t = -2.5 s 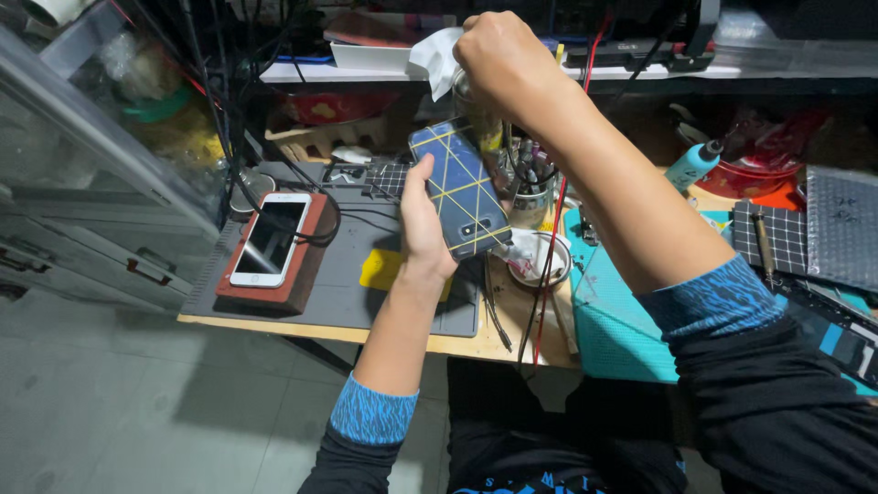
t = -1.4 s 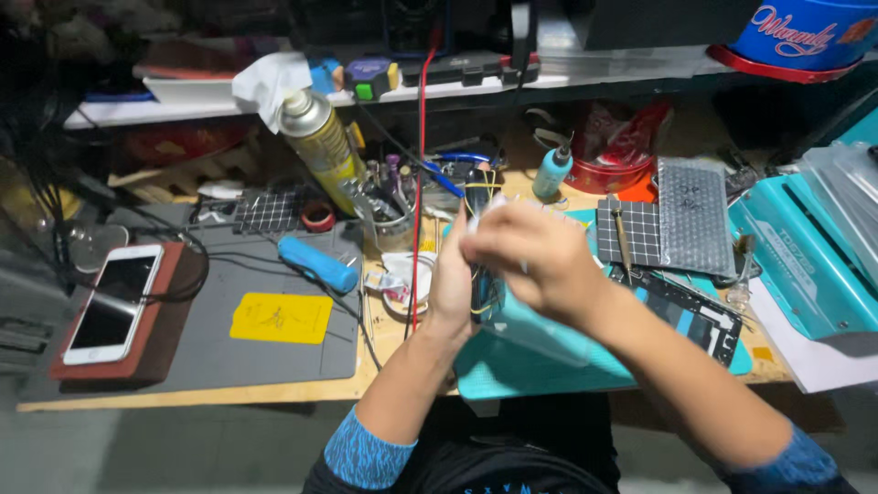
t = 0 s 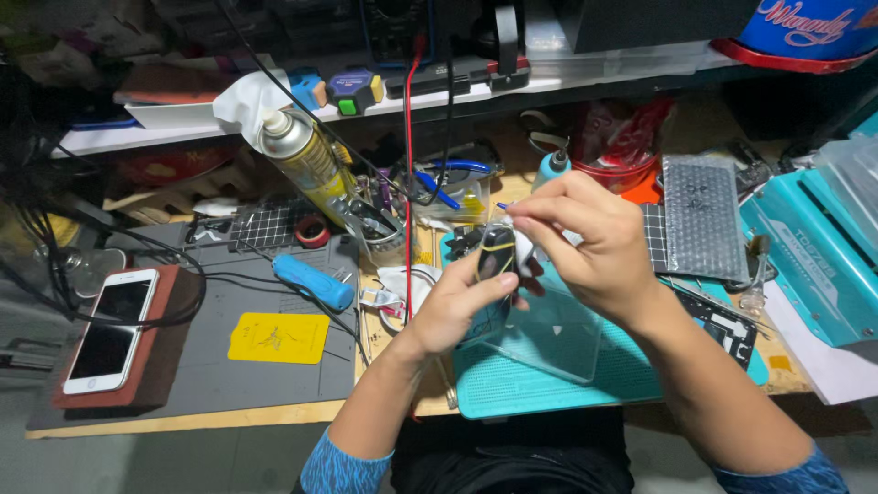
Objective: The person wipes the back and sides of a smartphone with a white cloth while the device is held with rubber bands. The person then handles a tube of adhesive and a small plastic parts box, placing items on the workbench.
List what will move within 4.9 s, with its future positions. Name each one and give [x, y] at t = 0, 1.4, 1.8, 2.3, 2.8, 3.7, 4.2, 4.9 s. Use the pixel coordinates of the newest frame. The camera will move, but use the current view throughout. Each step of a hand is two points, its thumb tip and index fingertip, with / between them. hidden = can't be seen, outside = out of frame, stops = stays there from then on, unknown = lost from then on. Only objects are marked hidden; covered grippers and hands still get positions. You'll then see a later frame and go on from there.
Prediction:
black smartphone wrapped in yellow rubber bands: [494, 272] [490, 263] [501, 262] [502, 264] [489, 252] [492, 253] stops
small white cleaning cloth: [524, 244] [524, 254] [541, 240] [543, 227] [505, 237] [508, 223] [521, 220] [516, 236]
left hand: [511, 278]/[531, 260] [502, 273]/[510, 252] [509, 261]/[519, 234] [509, 246]/[520, 215] [485, 224]/[486, 210] [494, 226]/[495, 202] [503, 232]/[502, 210] [496, 219]/[496, 199]
right hand: [516, 221]/[510, 205] [541, 244]/[540, 231] [556, 231]/[550, 223] [561, 214]/[551, 209] [523, 243]/[521, 242] [523, 228]/[521, 225] [530, 239]/[526, 233] [530, 252]/[526, 251]

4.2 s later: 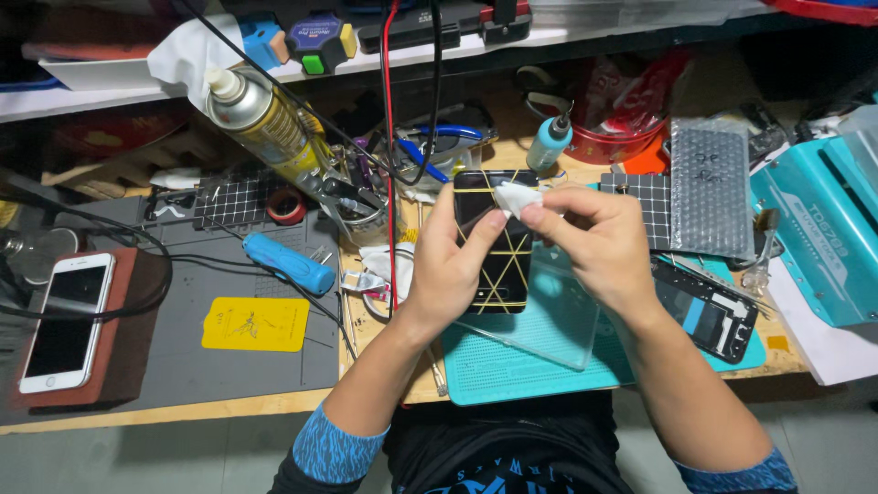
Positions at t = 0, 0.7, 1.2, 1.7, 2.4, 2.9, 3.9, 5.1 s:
black smartphone wrapped in yellow rubber bands: [494, 243] [490, 237] [476, 225] [488, 233] [472, 224] [483, 232] [464, 210] [474, 226]
small white cleaning cloth: [517, 199] [511, 216] [500, 204] [514, 169] [549, 203] [505, 200] [488, 235] [474, 226]
left hand: [497, 215]/[496, 188] [489, 199]/[490, 175] [475, 184]/[477, 167] [505, 208]/[493, 185] [472, 182]/[482, 167] [488, 194]/[486, 171] [429, 157]/[478, 162] [427, 164]/[494, 153]
right hand: [527, 221]/[522, 214] [527, 235]/[522, 233] [515, 218]/[511, 220] [538, 185]/[530, 180] [557, 213]/[553, 190] [513, 202]/[514, 184] [506, 251]/[494, 227] [500, 238]/[485, 215]

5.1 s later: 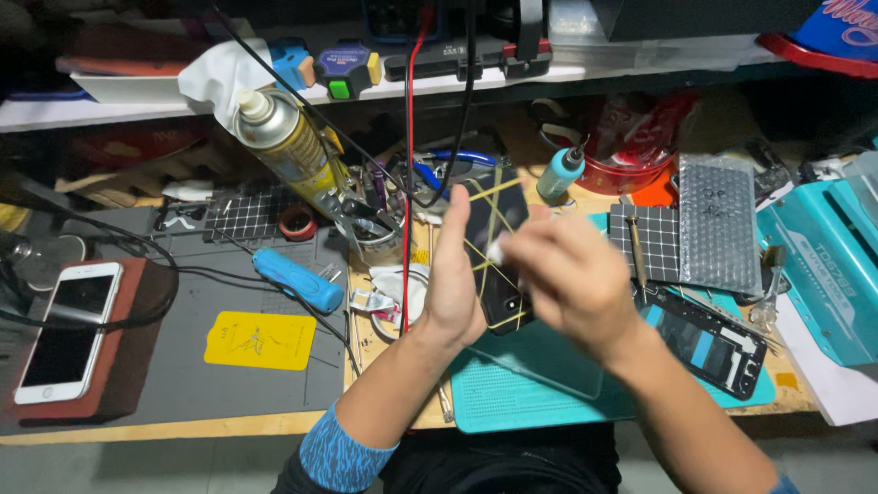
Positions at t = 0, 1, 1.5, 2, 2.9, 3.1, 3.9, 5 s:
black smartphone wrapped in yellow rubber bands: [495, 251] [488, 280] [508, 302] [511, 280] [540, 256] [594, 240] [676, 232] [510, 246]
small white cleaning cloth: [497, 251] [534, 255] [541, 232] [566, 229] [626, 228] [652, 254] [704, 266] [527, 271]
left hand: [451, 188]/[518, 180] [529, 282]/[544, 279] [535, 301]/[548, 295] [529, 254]/[535, 238] [555, 217]/[560, 197] [614, 198]/[613, 186] [725, 209]/[690, 177] [504, 197]/[498, 184]
right hand: [522, 264]/[509, 242] [542, 242]/[528, 222] [555, 212]/[547, 213] [574, 221]/[554, 232] [632, 225]/[594, 218] [658, 258]/[649, 236] [697, 261]/[686, 266] [534, 275]/[536, 265]

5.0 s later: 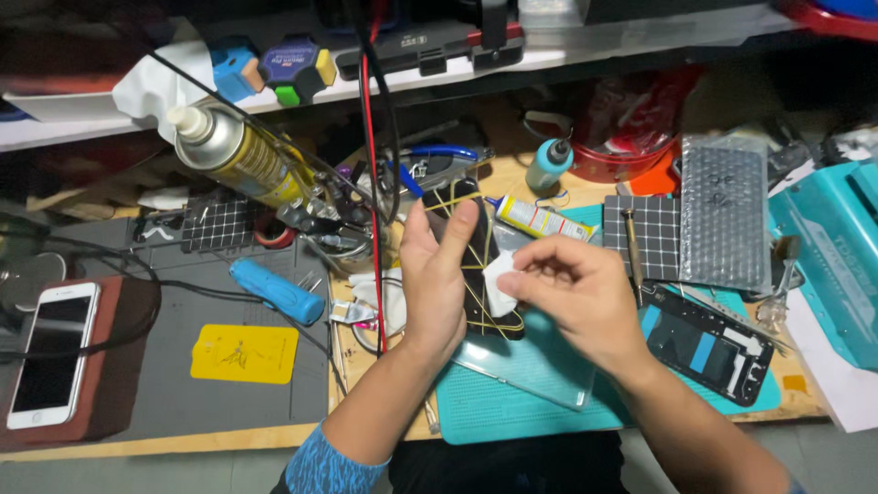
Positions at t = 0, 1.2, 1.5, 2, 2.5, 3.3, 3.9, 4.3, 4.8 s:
black smartphone wrapped in yellow rubber bands: [476, 261] [460, 275] [456, 272] [477, 276] [444, 235] [526, 317] [493, 262] [490, 270] [486, 296]
small white cleaning cloth: [499, 283] [511, 245] [508, 254] [536, 251] [523, 259] [551, 201] [585, 215] [506, 252] [576, 228]
left hand: [466, 207]/[461, 190] [471, 245]/[454, 212] [486, 274]/[464, 226] [497, 295]/[477, 266] [425, 209]/[417, 178] [504, 335]/[541, 286] [506, 272]/[512, 249] [505, 289]/[511, 263] [493, 295]/[514, 263]
right hand: [507, 287]/[510, 275] [520, 234]/[516, 231] [516, 253]/[510, 238] [544, 251]/[538, 243] [538, 274]/[532, 252] [546, 222]/[529, 214] [584, 222]/[591, 206] [518, 266]/[507, 233] [567, 204]/[565, 180]

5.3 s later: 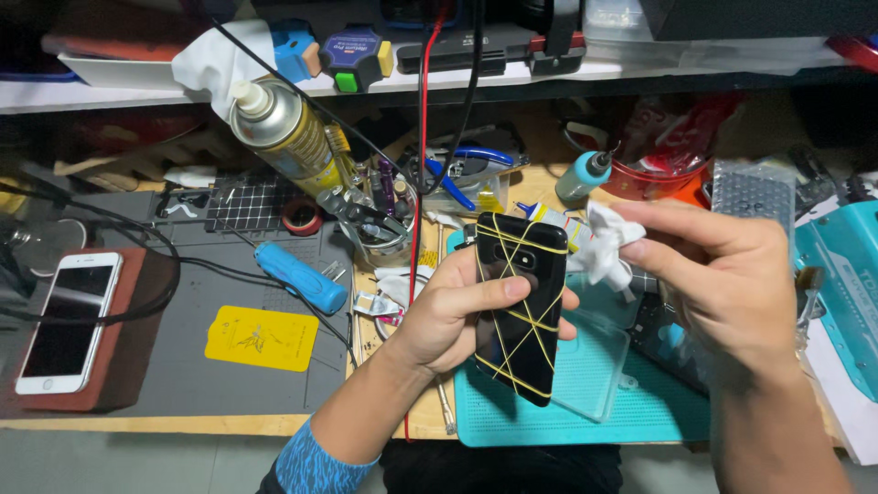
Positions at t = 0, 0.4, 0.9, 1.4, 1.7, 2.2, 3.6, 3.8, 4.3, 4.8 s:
black smartphone wrapped in yellow rubber bands: [520, 307] [521, 306] [519, 306] [528, 296] [528, 293] [522, 295] [534, 283] [524, 276] [541, 281] [546, 274]
small white cleaning cloth: [604, 247] [606, 264] [593, 247] [588, 256] [585, 252] [581, 251] [605, 234] [555, 248] [577, 260] [555, 259]
left hand: [520, 283]/[551, 254] [526, 285]/[552, 263] [524, 267]/[549, 241] [541, 280]/[547, 256] [537, 274]/[543, 247] [523, 257]/[543, 236] [546, 280]/[544, 246] [546, 287]/[544, 249] [554, 307]/[546, 271] [540, 293]/[521, 269]
right hand: [630, 251]/[626, 203] [627, 257]/[618, 229] [608, 246]/[606, 204] [580, 244]/[572, 226] [583, 249]/[579, 225] [598, 252]/[599, 229] [608, 223]/[620, 203] [569, 258]/[570, 226] [568, 271]/[562, 256] [570, 265]/[551, 227]

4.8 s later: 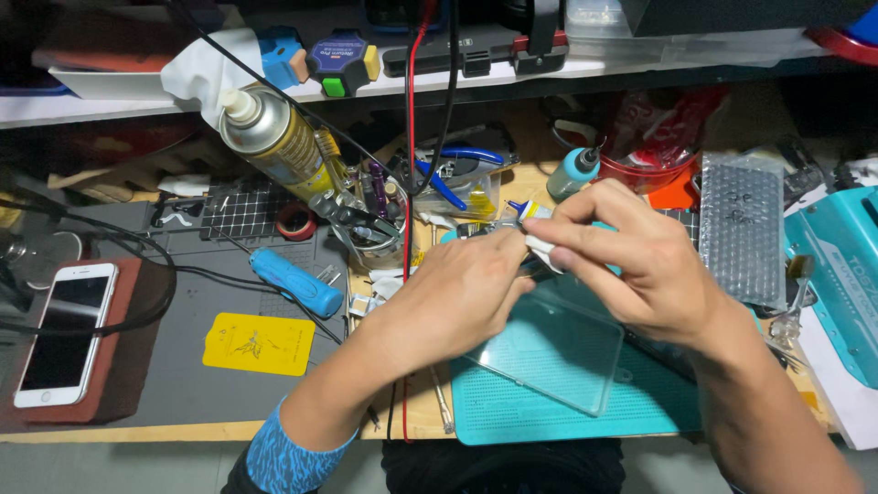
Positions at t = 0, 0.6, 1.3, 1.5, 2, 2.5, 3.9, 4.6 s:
black smartphone wrapped in yellow rubber bands: [536, 268] [527, 264] [516, 261] [518, 275] [514, 279] [515, 288] [515, 301] [496, 275]
small white cleaning cloth: [543, 252] [577, 220] [618, 202] [555, 214] [525, 219] [544, 210] [528, 216] [496, 270]
left hand: [531, 287]/[512, 264] [518, 272]/[529, 255] [459, 173]/[543, 158] [500, 192]/[547, 168] [497, 198]/[528, 163] [507, 203]/[542, 172] [509, 214]/[537, 169] [487, 201]/[509, 167]
right hand: [559, 258]/[538, 221] [581, 223]/[576, 216] [632, 207]/[634, 190] [573, 229]/[579, 206] [536, 238]/[531, 218] [561, 218]/[565, 203] [544, 231]/[544, 212] [519, 276]/[508, 258]

